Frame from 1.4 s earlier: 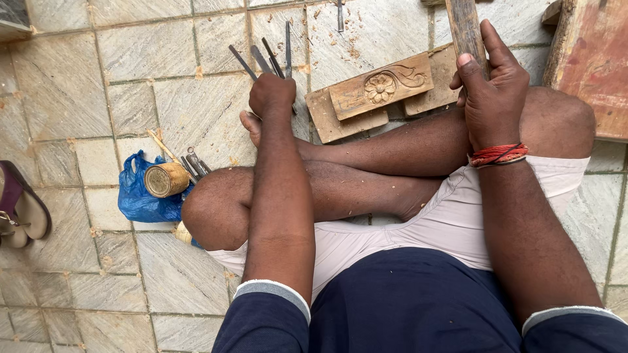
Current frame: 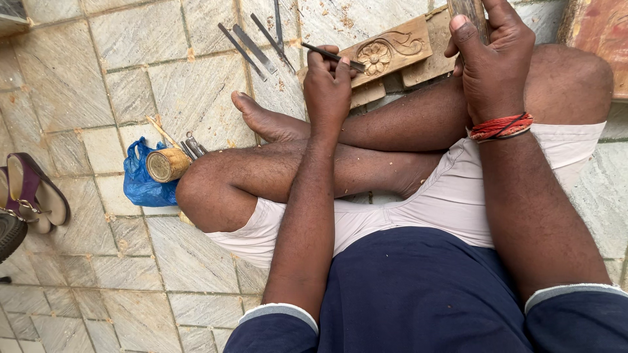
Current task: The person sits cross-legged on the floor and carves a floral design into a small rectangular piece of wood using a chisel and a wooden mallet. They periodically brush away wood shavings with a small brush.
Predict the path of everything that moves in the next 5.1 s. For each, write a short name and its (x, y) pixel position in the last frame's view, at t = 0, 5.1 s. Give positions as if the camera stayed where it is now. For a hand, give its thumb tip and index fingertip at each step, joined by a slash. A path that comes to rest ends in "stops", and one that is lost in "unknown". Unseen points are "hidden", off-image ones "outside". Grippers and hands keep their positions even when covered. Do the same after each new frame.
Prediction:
flat wooden mallet stick: (469, 20) (463, 55)
right hand: (455, 19)/outside (449, 61)/(466, 29)

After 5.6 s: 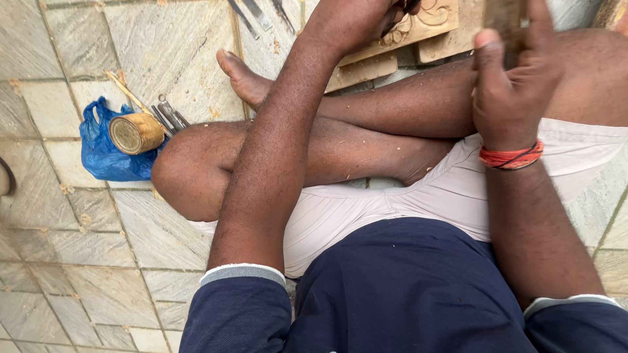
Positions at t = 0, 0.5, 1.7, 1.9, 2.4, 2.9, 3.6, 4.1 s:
thin dark metal chisel: hidden hidden (379, 27) outside (337, 50) (340, 51) (340, 41) (340, 34)
flat wooden mallet stick: (505, 27) (490, 26) (488, 27) (504, 21) (482, 19) (444, 20) (314, 67) hidden
right hand: (491, 30)/outside (472, 44)/(504, 0) (464, 47)/outside (486, 28)/outside (467, 26)/outside (440, 55)/outside (383, 60)/(377, 36) outside/(485, 5)

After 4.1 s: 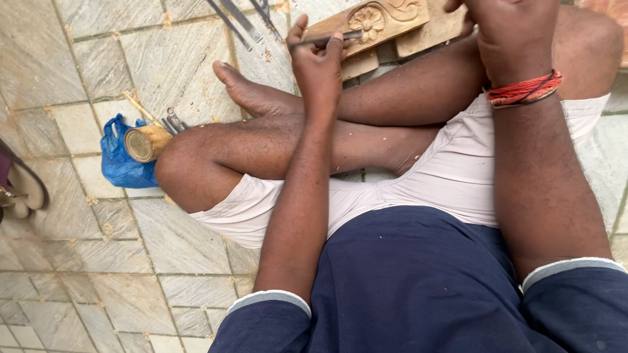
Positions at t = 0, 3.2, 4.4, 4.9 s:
left hand: (336, 38)/(309, 20) (362, 14)/(358, 14) (373, 13)/(367, 14) (375, 18)/(368, 15)

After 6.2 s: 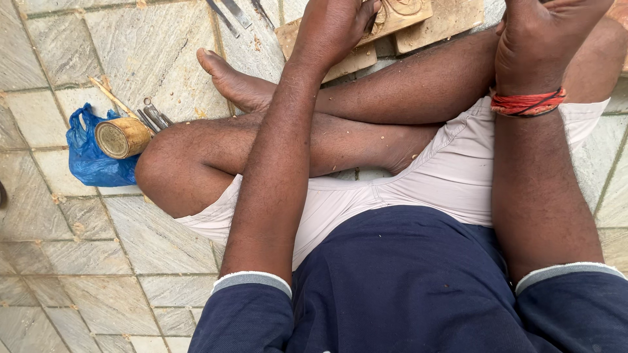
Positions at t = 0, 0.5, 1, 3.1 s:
left hand: (377, 2)/outside (379, 7)/(375, 2) outside (344, 11)/(342, 18)
right hand: outside outside outside/(493, 16) outside/(433, 9)

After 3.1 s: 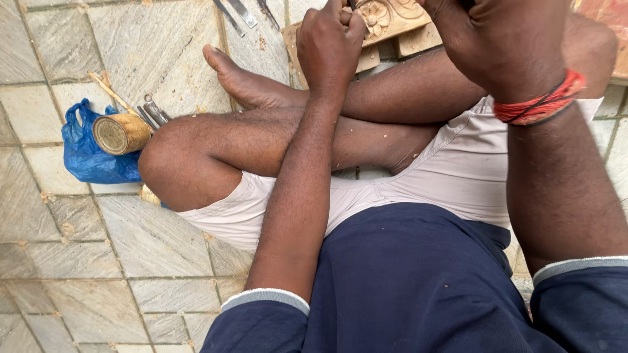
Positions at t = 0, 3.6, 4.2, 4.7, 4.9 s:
thin dark metal chisel: (351, 5) hidden (409, 21) outside (345, 6)
flat wooden mallet stick: hidden (471, 47) (495, 49) (486, 48) (477, 42)
right hand: (433, 2)/(444, 12) (458, 92)/(509, 48) (462, 91)/(523, 51) (462, 87)/(520, 49) (458, 85)/(514, 47)

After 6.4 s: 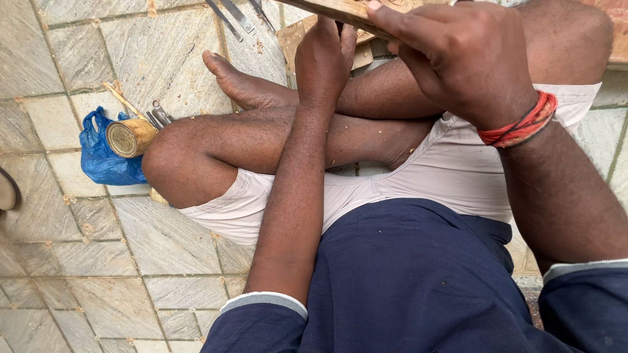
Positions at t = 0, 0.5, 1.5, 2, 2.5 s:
thin dark metal chisel: (339, 27) (332, 15) (333, 22) stops
flat wooden mallet stick: (348, 12) (342, 6) (331, 11) (322, 13) (339, 14)
left hand: (350, 24)/(335, 18) (348, 24)/(334, 20) (343, 28)/(328, 25) (340, 27)/(328, 27) (343, 25)/(334, 35)
right hand: (395, 41)/(379, 16) (391, 22)/(360, 2) (385, 25)/(366, 12) (377, 23)/(354, 10) (394, 24)/(376, 9)

